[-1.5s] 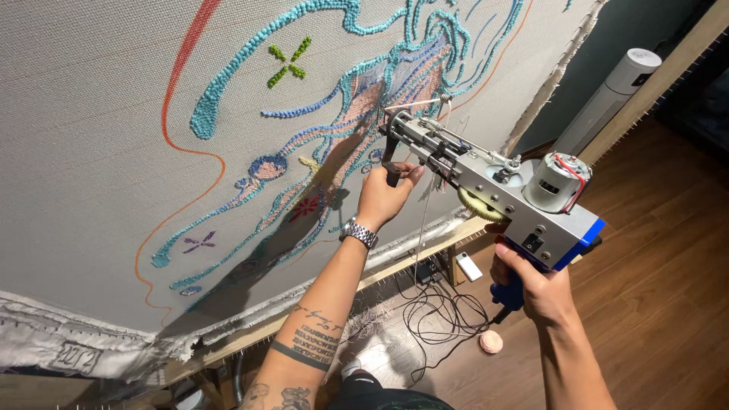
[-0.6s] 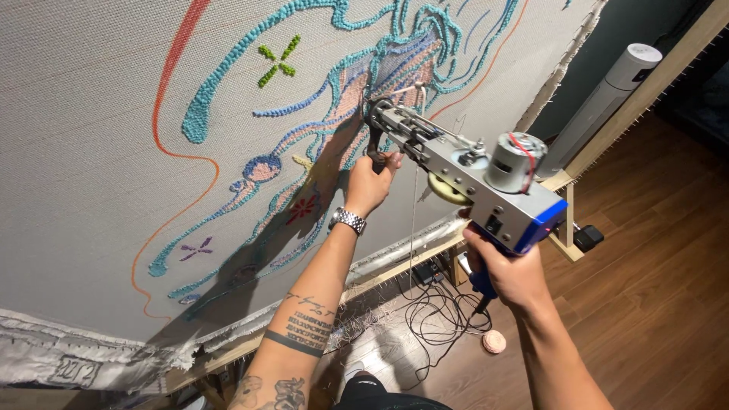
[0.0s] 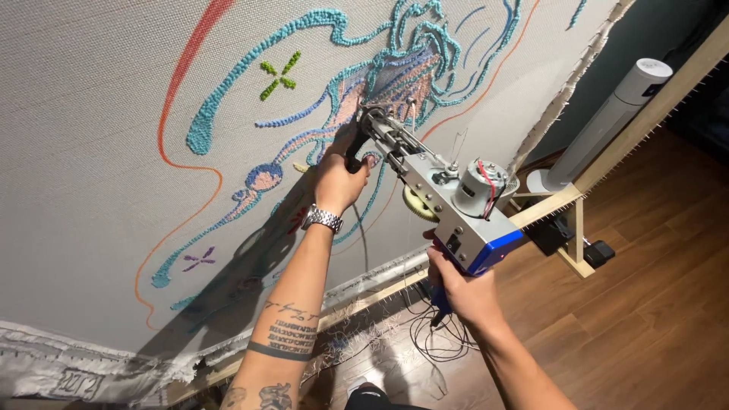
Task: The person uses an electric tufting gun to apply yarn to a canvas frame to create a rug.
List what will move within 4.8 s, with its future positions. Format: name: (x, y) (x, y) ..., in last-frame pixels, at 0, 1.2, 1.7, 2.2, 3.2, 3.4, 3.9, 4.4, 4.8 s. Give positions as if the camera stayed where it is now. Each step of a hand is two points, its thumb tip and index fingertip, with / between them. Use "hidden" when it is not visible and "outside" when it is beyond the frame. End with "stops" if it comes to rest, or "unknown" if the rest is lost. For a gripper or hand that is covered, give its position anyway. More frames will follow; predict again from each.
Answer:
silver and blue electric tufting gun: (444, 199) (449, 198) (449, 196) (451, 193) (461, 189) (473, 190) (548, 207) (578, 213) (591, 215)
left hand: (373, 158)/(363, 167) (379, 145)/(372, 165) (379, 138)/(375, 157) (382, 134)/(379, 145) (384, 128)/(363, 91) (394, 140)/(394, 139) (454, 178)/(462, 171) (462, 178)/(461, 164) (374, 84)/(384, 88)
right hand: (432, 252)/(430, 241) (435, 251)/(436, 239) (438, 254)/(439, 237) (441, 250)/(443, 233) (444, 247)/(445, 228) (458, 254)/(461, 250) (539, 272)/(529, 248) (571, 280)/(560, 254) (584, 280)/(578, 262)

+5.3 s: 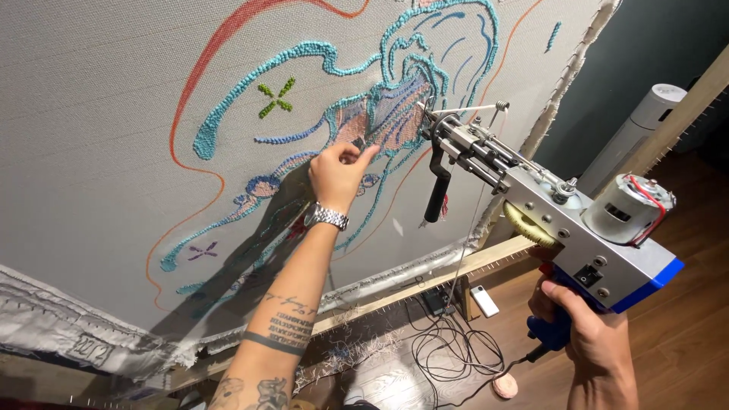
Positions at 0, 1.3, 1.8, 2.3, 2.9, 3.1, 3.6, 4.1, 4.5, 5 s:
silver and blue electric tufting gun: (556, 223) (533, 233) (523, 231) (506, 236) (505, 235) (505, 234) (512, 226) (514, 224) (515, 224) (520, 223)
left hand: (375, 149)/(357, 157) (372, 134)/(366, 136) (394, 194)/(397, 189) (427, 210)/(434, 209) (427, 211)/(430, 220) (426, 210)/(428, 220) (435, 209)/(436, 214) (436, 210)/(439, 211) (437, 202)/(441, 211) (438, 200)/(440, 215)
right hand: (548, 284)/(541, 262) (530, 300)/(523, 279) (527, 295)/(518, 278) (516, 304)/(507, 291) (512, 298)/(506, 283) (510, 296)/(504, 285) (510, 291)/(504, 279) (516, 288)/(507, 273) (518, 289)/(504, 269) (520, 286)/(506, 265)

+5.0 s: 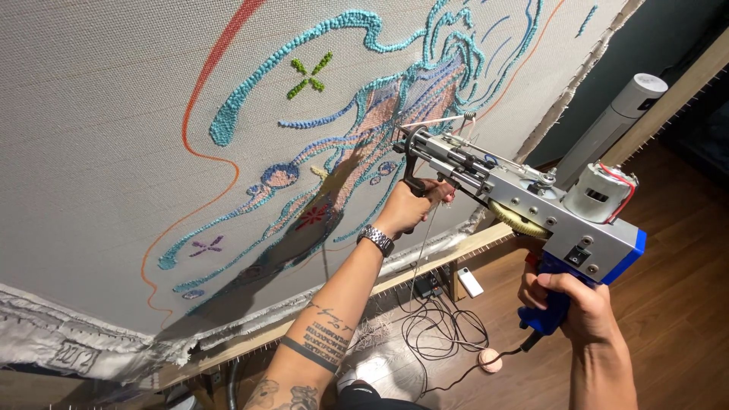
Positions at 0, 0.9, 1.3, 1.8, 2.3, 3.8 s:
silver and blue electric tufting gun: (541, 212) (542, 211) (541, 213) (531, 210) (519, 207) (514, 213)
left hand: (452, 186)/(450, 201) (448, 188)/(451, 198) (447, 191)/(452, 193) (446, 193)/(443, 199) (445, 188)/(440, 190) (438, 189)/(425, 184)
right hand: (545, 278)/(527, 255) (547, 276)/(531, 260) (545, 277)/(530, 258) (533, 279)/(522, 267) (518, 273)/(506, 258) (516, 282)/(510, 260)

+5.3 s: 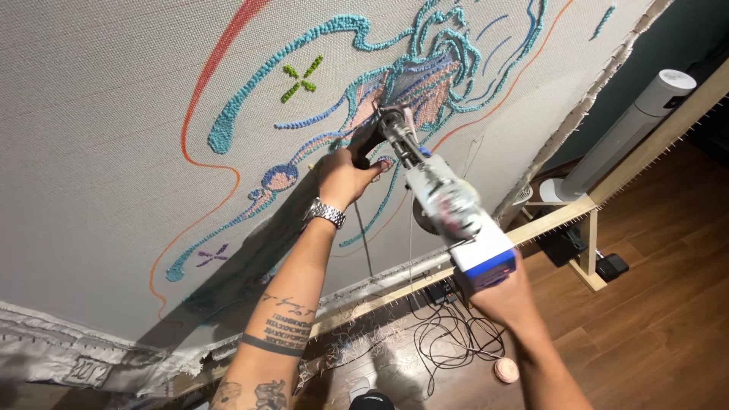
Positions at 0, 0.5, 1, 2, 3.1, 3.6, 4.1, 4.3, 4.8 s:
silver and blue electric tufting gun: (447, 205) (460, 204) (465, 206) (469, 204) (464, 202) (469, 200) (472, 200) (473, 198) (482, 195)
left hand: (390, 165)/(366, 161) (379, 156)/(349, 154) (387, 150)/(358, 161) (386, 142)/(359, 153) (384, 133)/(362, 145) (393, 128)/(358, 150) (390, 127)/(363, 147) (392, 124)/(363, 143) (395, 122)/(364, 139)
right hand: (459, 270)/(464, 240) (453, 270)/(454, 269) (455, 271)/(455, 267) (458, 270)/(457, 265) (454, 273)/(452, 268) (455, 270)/(459, 261) (461, 269)/(462, 252) (463, 269)/(465, 263) (472, 263)/(468, 240)

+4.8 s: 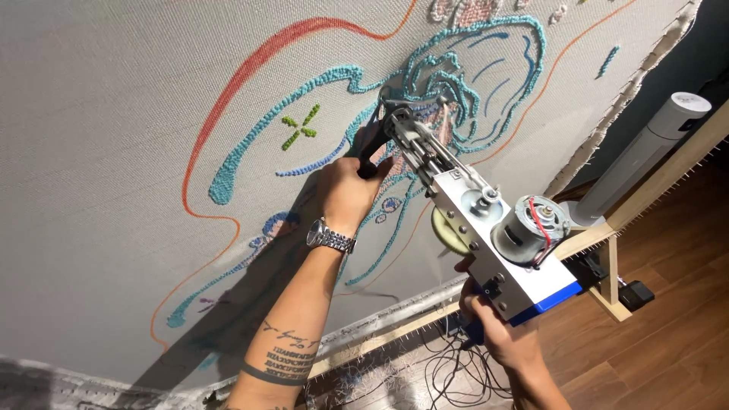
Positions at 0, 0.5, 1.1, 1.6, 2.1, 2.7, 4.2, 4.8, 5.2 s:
silver and blue electric tufting gun: (481, 229) (544, 228) (593, 246) (599, 243) (621, 249) (562, 255) (463, 239) stops
left hand: (393, 160)/(365, 176) (438, 200)/(444, 178) (480, 209)/(479, 209) (482, 210)/(473, 209) (492, 203)/(482, 203) (470, 231)/(470, 232) (418, 207)/(418, 208) (399, 193)/(379, 203) (400, 185)/(382, 201)
right hand: (474, 299)/(469, 274) (544, 312)/(540, 284) (594, 333)/(580, 294) (601, 334)/(575, 283) (618, 342)/(584, 283) (573, 340)/(546, 295) (479, 307)/(485, 269) (466, 306)/(464, 302) (467, 310)/(466, 302)

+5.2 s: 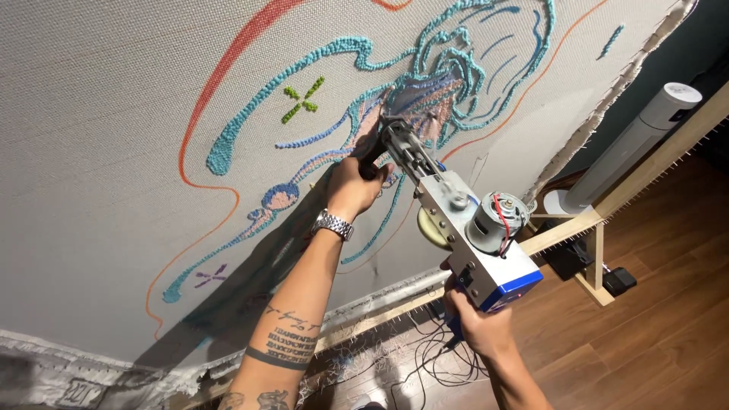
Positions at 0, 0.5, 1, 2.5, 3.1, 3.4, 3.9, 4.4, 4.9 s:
silver and blue electric tufting gun: (460, 224) (466, 222) (468, 219) (513, 228) (560, 245) (560, 245) (521, 240) (516, 237) (454, 225)
left hand: (394, 167)/(376, 183) (394, 163)/(372, 175) (395, 157)/(372, 168) (434, 193)/(437, 191) (462, 203)/(466, 201) (459, 208)/(455, 209) (443, 228)/(436, 228) (447, 229)/(438, 227) (410, 188)/(406, 196)
right hand: (455, 292)/(455, 285) (456, 289)/(455, 279) (460, 289)/(459, 288) (509, 309)/(505, 282) (552, 334)/(535, 283) (555, 331)/(542, 287) (524, 322)/(512, 291) (517, 318)/(508, 290) (456, 293)/(467, 267)

